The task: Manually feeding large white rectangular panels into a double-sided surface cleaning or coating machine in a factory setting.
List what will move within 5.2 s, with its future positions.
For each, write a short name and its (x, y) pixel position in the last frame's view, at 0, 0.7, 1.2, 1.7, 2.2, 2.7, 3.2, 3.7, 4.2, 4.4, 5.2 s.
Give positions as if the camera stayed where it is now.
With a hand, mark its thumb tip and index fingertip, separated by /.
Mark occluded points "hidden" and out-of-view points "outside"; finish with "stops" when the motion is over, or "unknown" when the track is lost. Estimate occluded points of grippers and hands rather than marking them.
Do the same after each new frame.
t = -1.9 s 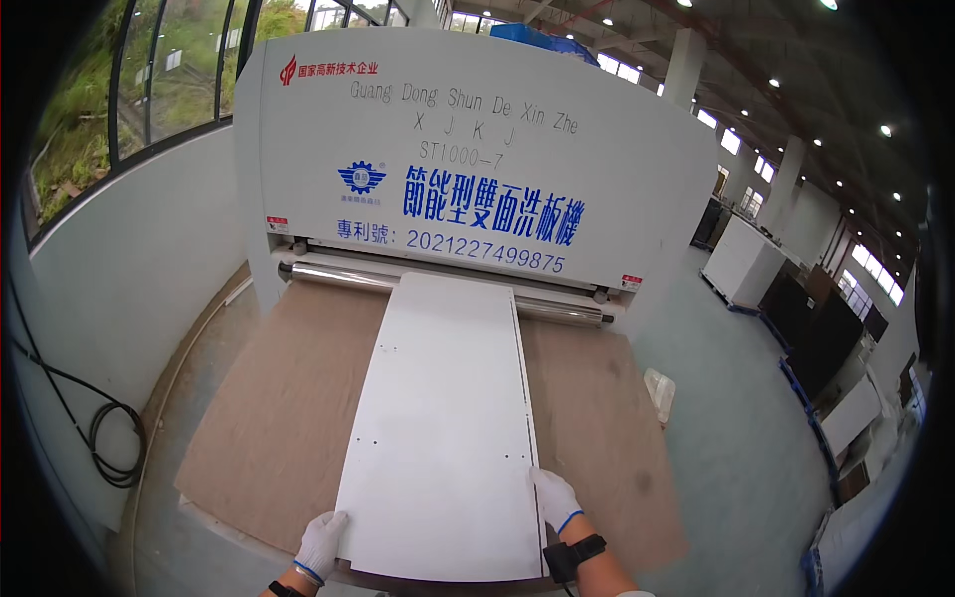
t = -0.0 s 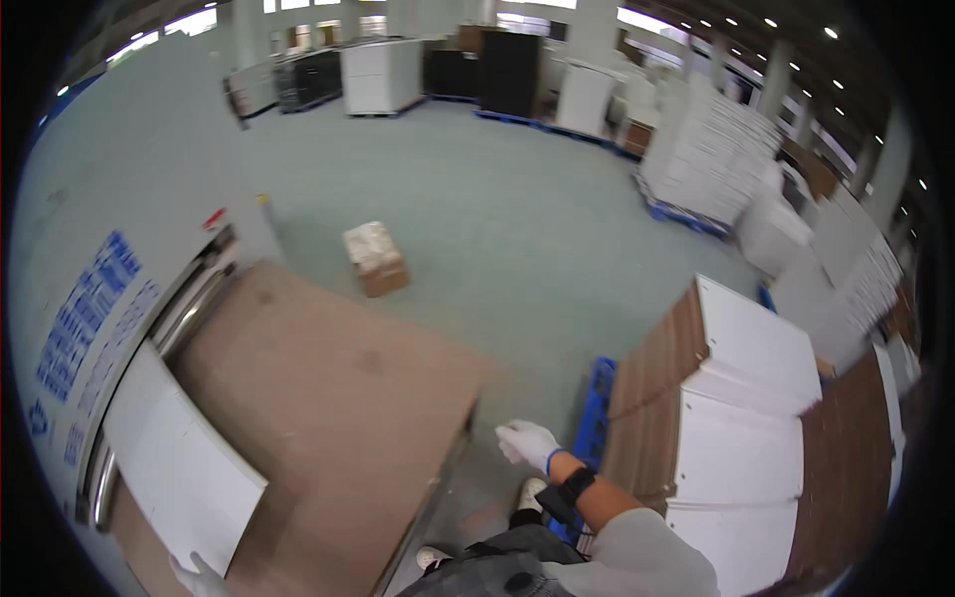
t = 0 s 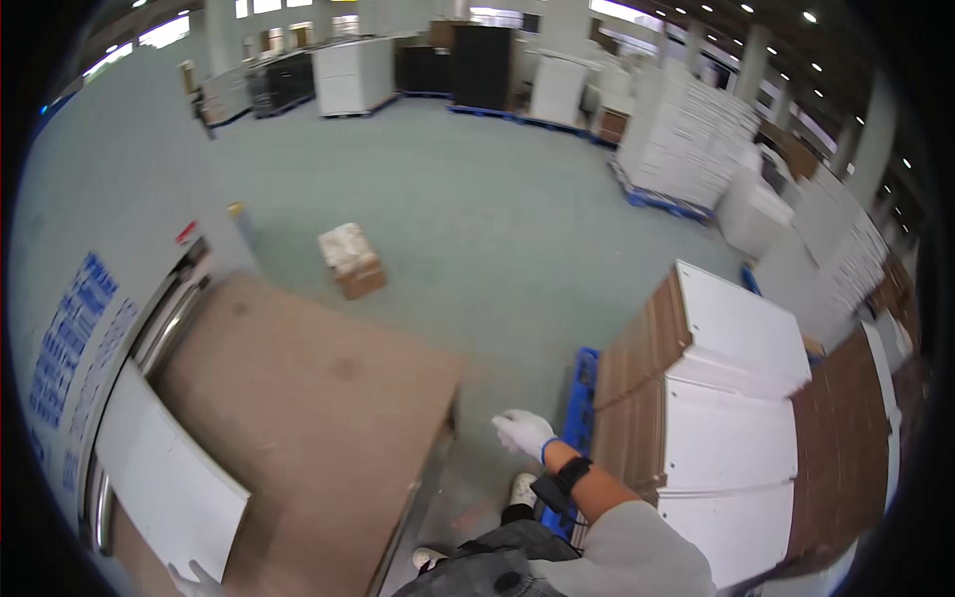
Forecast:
white rectangular panel: (164, 475) (126, 406) (126, 406) (126, 406) (126, 406) (126, 406) (126, 406) (126, 406) (126, 406) (126, 406) hidden
white rectangular panel: (743, 328) (762, 307) (766, 308) (760, 324) (767, 301) (764, 292) (640, 179) (200, 467) (190, 539) (189, 539) (182, 510)
left hand: (185, 564)/(164, 561) (412, 367)/(396, 332) (589, 358)/(589, 325) (665, 389)/(677, 376) (717, 351)/(717, 335) (670, 342)/(669, 334) (509, 448)/(486, 427) outside outside outside outside
right hand: (496, 420)/(497, 431) (687, 347)/(695, 349) (664, 375)/(668, 380) (669, 436)/(663, 437) (671, 368)/(657, 367) (662, 352)/(648, 353) (630, 295)/(611, 298) (400, 409)/(393, 410) (307, 468)/(331, 480) (287, 474)/(311, 480) (335, 466)/(338, 475)

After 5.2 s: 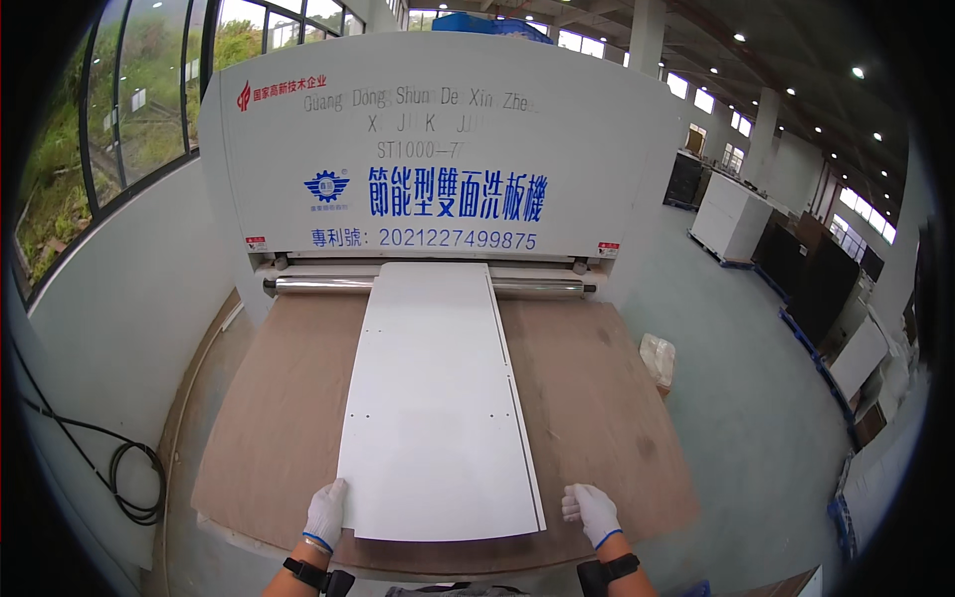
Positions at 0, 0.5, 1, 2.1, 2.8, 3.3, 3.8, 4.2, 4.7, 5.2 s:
white rectangular panel: (433, 388) (431, 380) (422, 371) (430, 281) stops
white rectangular panel: hidden hidden hidden hidden hidden hidden hidden hidden (822, 557) (682, 384)
left hand: (340, 483)/(351, 494) (336, 453)/(349, 467) (334, 424)/(337, 438) (695, 464)/(722, 438) (745, 592)/(769, 572) outside (803, 596)/(809, 590) (803, 583)/(803, 580) (736, 578)/(751, 556) (520, 573)/(501, 554)
right hand: (576, 487)/(567, 493) (620, 549)/(609, 555) (630, 571)/(620, 578) outside unknown

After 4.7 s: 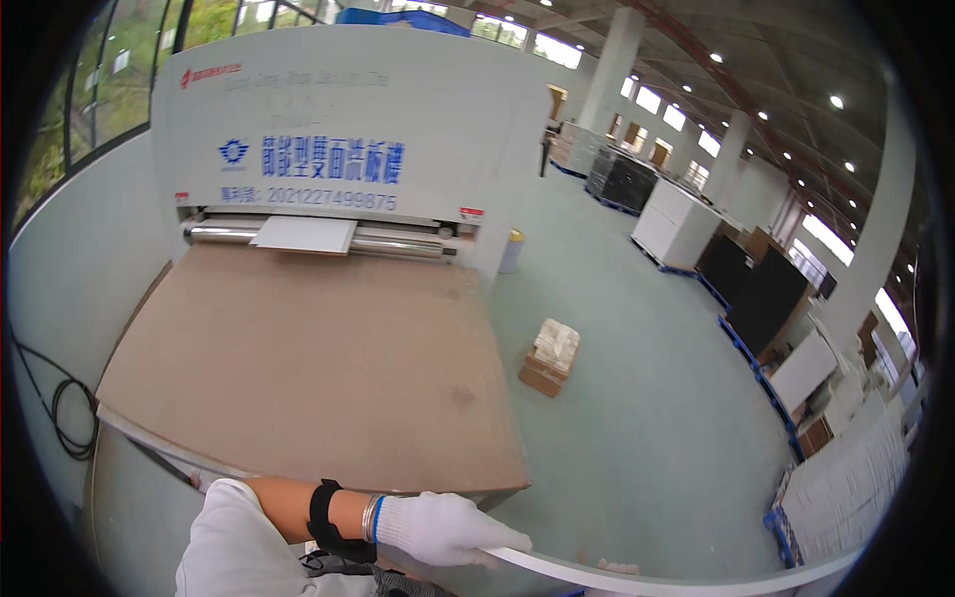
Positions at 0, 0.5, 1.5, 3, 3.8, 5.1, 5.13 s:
white rectangular panel: (686, 585) (378, 290) (268, 332) (297, 313) (323, 270) (314, 246) (314, 246)
left hand: (493, 564)/(527, 545) (260, 455)/(267, 447) (197, 427)/(205, 435) (204, 346)/(214, 356) (393, 366)/(384, 331) outside outside
right hand: (611, 559)/(608, 564) (527, 450)/(514, 438) (347, 376)/(353, 400) (468, 578)/(456, 584) outside outside outside

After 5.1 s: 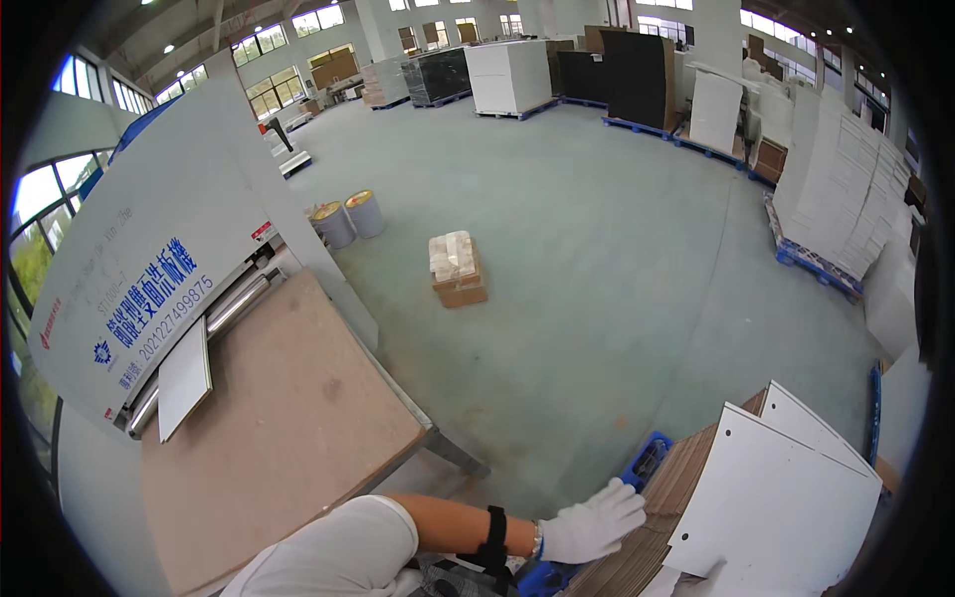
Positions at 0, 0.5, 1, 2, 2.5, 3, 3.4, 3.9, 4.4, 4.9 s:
white rectangular panel: (779, 507) (722, 475) (738, 466) (743, 572) (330, 279) (161, 406) (158, 448) (162, 447) (161, 447) (150, 437)
left hand: (616, 547)/(638, 518) (609, 541)/(625, 527) (659, 542)/(669, 521) (512, 576)/(560, 562) (315, 513)/(319, 480) (230, 521)/(245, 529) (215, 538)/(227, 546) (209, 534)/(219, 541) (201, 541)/(214, 538) (188, 535)/(205, 524)
right hand: (723, 564)/(714, 550) (634, 562)/(617, 547) (636, 543)/(623, 531) (679, 491)/(666, 467) (616, 400)/(614, 380) (321, 395)/(338, 406) (271, 433)/(294, 450) (267, 440)/(287, 452) (282, 492)/(288, 498) (264, 471)/(263, 477)

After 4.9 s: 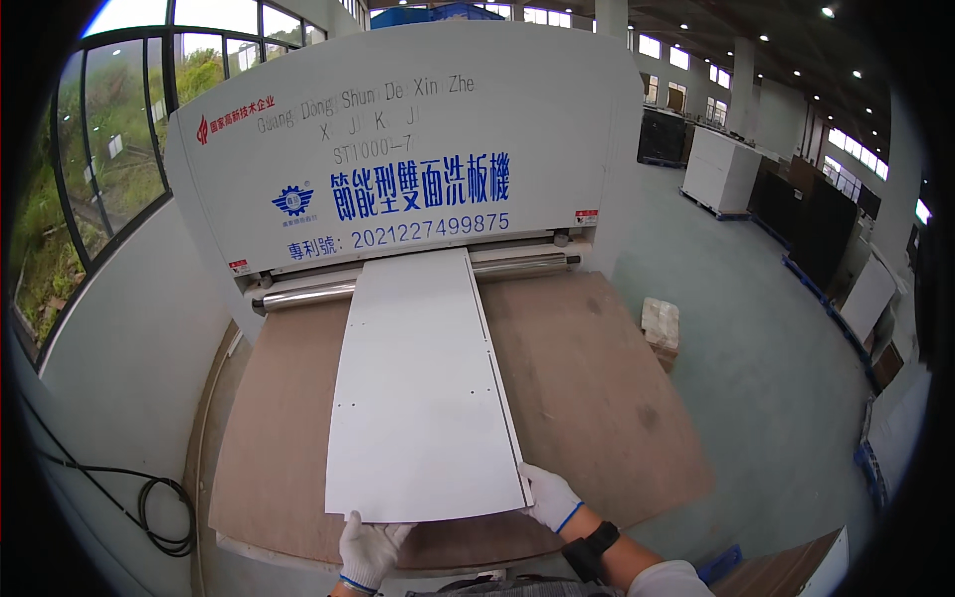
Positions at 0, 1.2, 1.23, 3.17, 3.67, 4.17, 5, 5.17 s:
white rectangular panel: (418, 381) (414, 359) (417, 360) (464, 299) (464, 299) (464, 299) hidden hidden
left hand: (348, 508)/(375, 495) (365, 462)/(378, 459) (371, 463)/(385, 461) (687, 497)/(700, 475) (685, 497)/(698, 474) (687, 493)/(700, 471) stops
right hand: (522, 467)/(505, 470) (664, 534)/(651, 535) (670, 537)/(657, 537) unknown

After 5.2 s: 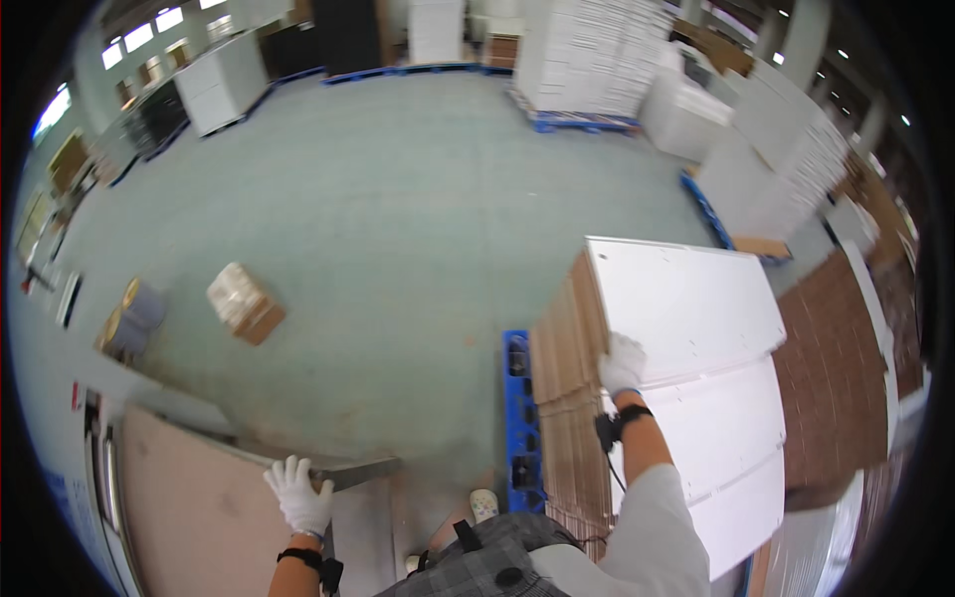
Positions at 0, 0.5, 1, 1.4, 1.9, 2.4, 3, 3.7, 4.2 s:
white rectangular panel: (691, 306) (683, 331) (664, 340) (647, 348) (634, 368) (657, 382) (460, 254) (203, 541) outside
left hand: (333, 488)/(316, 469) (326, 488)/(309, 467) (348, 477)/(328, 456) (548, 482)/(559, 451) (537, 473)/(549, 450) (537, 542)/(551, 508) outside outside outside
right hand: (607, 354)/(614, 343) (597, 376)/(607, 368) (644, 415)/(636, 418) (597, 422)/(590, 414) (587, 413)/(573, 412) (556, 412)/(550, 419) (481, 394)/(456, 373) (237, 538)/(259, 538) (229, 579)/(250, 575)

